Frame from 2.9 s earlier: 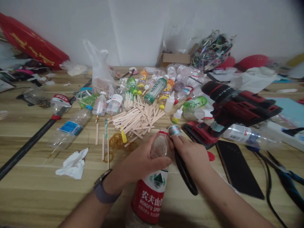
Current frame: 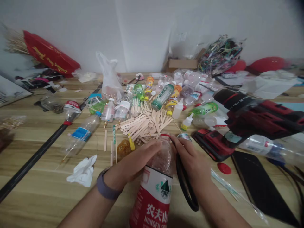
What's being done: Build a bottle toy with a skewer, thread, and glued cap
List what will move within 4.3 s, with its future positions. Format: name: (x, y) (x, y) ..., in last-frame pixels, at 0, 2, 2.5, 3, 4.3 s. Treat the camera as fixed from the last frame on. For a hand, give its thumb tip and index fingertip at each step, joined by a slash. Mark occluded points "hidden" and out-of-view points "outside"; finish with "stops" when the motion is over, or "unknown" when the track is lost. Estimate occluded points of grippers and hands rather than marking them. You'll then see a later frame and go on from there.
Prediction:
clear water bottle with red and white label: hidden (156, 194) (145, 192) (136, 201) (144, 210)
black-handled scissors: (184, 176) (178, 171) (175, 177) (176, 196) (173, 195)
red plastic bottle neck ring: hidden (159, 141) (157, 143) (156, 153) (156, 157)
right hand: (180, 148)/(168, 137) (175, 155)/(164, 141) (176, 160)/(160, 142) (173, 168)/(160, 149) (169, 175)/(163, 175)

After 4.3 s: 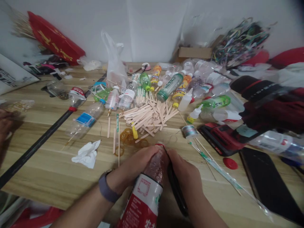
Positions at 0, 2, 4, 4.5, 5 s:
clear water bottle with red and white label: (145, 193) (153, 198) (156, 203) (162, 211) (159, 211)
black-handled scissors: (175, 184) (193, 184) (184, 187) (191, 189) (191, 191)
red plastic bottle neck ring: (160, 146) (170, 141) (166, 146) (169, 149) (171, 148)
left hand: (161, 155)/(164, 162) (174, 166)/(176, 153) (170, 162)/(168, 163) (176, 166)/(171, 167) (178, 164)/(176, 163)
right hand: (172, 164)/(165, 164) (191, 157)/(183, 164) (190, 158)/(181, 165) (187, 161)/(183, 169) (191, 158)/(179, 156)

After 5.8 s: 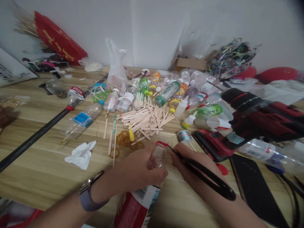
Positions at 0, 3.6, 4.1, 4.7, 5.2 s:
clear water bottle with red and white label: (144, 193) (153, 201) (151, 212) (133, 202) (118, 197)
black-handled scissors: (199, 170) (187, 187) (180, 182) (183, 188) (187, 186)
red plastic bottle neck ring: (162, 144) (167, 146) (164, 142) (161, 147) (156, 148)
left hand: (164, 170)/(161, 159) (180, 187)/(181, 166) (173, 172)/(164, 156) (161, 183)/(162, 155) (143, 163)/(154, 163)
right hand: (173, 153)/(176, 162) (192, 151)/(177, 149) (186, 158)/(172, 146) (171, 159)/(165, 152) (165, 157)/(159, 156)

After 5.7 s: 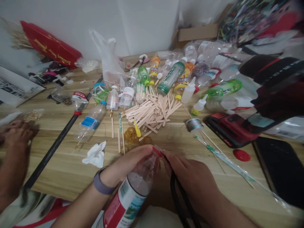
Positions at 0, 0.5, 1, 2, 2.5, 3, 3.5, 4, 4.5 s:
clear water bottle with red and white label: (129, 196) (126, 200) (126, 207) (124, 225) outside outside (122, 205) (131, 203) (138, 199)
black-handled scissors: (179, 190) (182, 193) (188, 198) (196, 166) (189, 167) (183, 170) (197, 182) (194, 167) (182, 164)
red plastic bottle neck ring: (157, 152) (156, 158) (158, 163) (163, 176) (166, 182) (172, 189) (151, 148) (158, 147) (160, 141)
left hand: (154, 150)/(155, 153) (153, 151)/(160, 162) unknown
right hand: (179, 167)/(161, 153) (178, 174)/(160, 159) (178, 182)/(160, 172) (172, 180)/(188, 191) (180, 187)/(186, 191) (187, 200)/(187, 201) (167, 159)/(163, 168) (166, 155)/(164, 162) (172, 157)/(167, 156)

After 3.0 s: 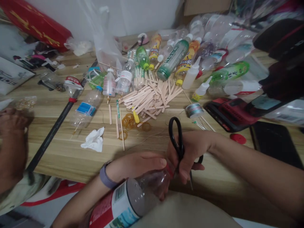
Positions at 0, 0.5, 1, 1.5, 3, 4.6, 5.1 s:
clear water bottle with red and white label: (123, 203) (121, 182) (129, 180) (136, 177) (130, 191) hidden (123, 212)
black-handled scissors: (181, 149) (198, 159) (193, 145) (180, 143) (184, 159) (189, 157) (189, 157)
red plastic bottle neck ring: (170, 168) (148, 131) (156, 131) (158, 125) (171, 151) (188, 199) (188, 199)
left hand: (167, 160)/(169, 175) (147, 128)/(151, 141) (155, 126)/(157, 141) (162, 129)/(164, 133) (163, 164)/(171, 162) unknown
right hand: (183, 177)/(183, 178) (165, 142)/(161, 150) (164, 138)/(162, 145) (170, 140)/(165, 139) (191, 144)/(171, 134) (188, 199)/(177, 182) (191, 195)/(176, 187)

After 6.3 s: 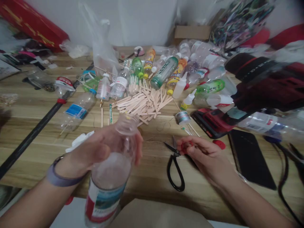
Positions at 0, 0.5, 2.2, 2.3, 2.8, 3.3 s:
clear water bottle with red and white label: (109, 179) (137, 123) (135, 162) (134, 161) (136, 161) (138, 162)
black-handled scissors: (177, 161) (177, 161) (177, 161) (177, 161) (181, 166) (185, 160)
red plastic bottle neck ring: (186, 147) (179, 141) (185, 137) stops
left hand: (117, 158)/(141, 146) (141, 109)/(139, 93) (132, 120)/(141, 119) (131, 119)/(141, 119) (132, 120)/(141, 120) (135, 124)/(143, 123)
right hand: (184, 146)/(178, 141) (180, 138)/(175, 137) (202, 168)/(189, 158) (191, 159)/(184, 153) (191, 155)/(183, 155) (191, 151)/(181, 145)

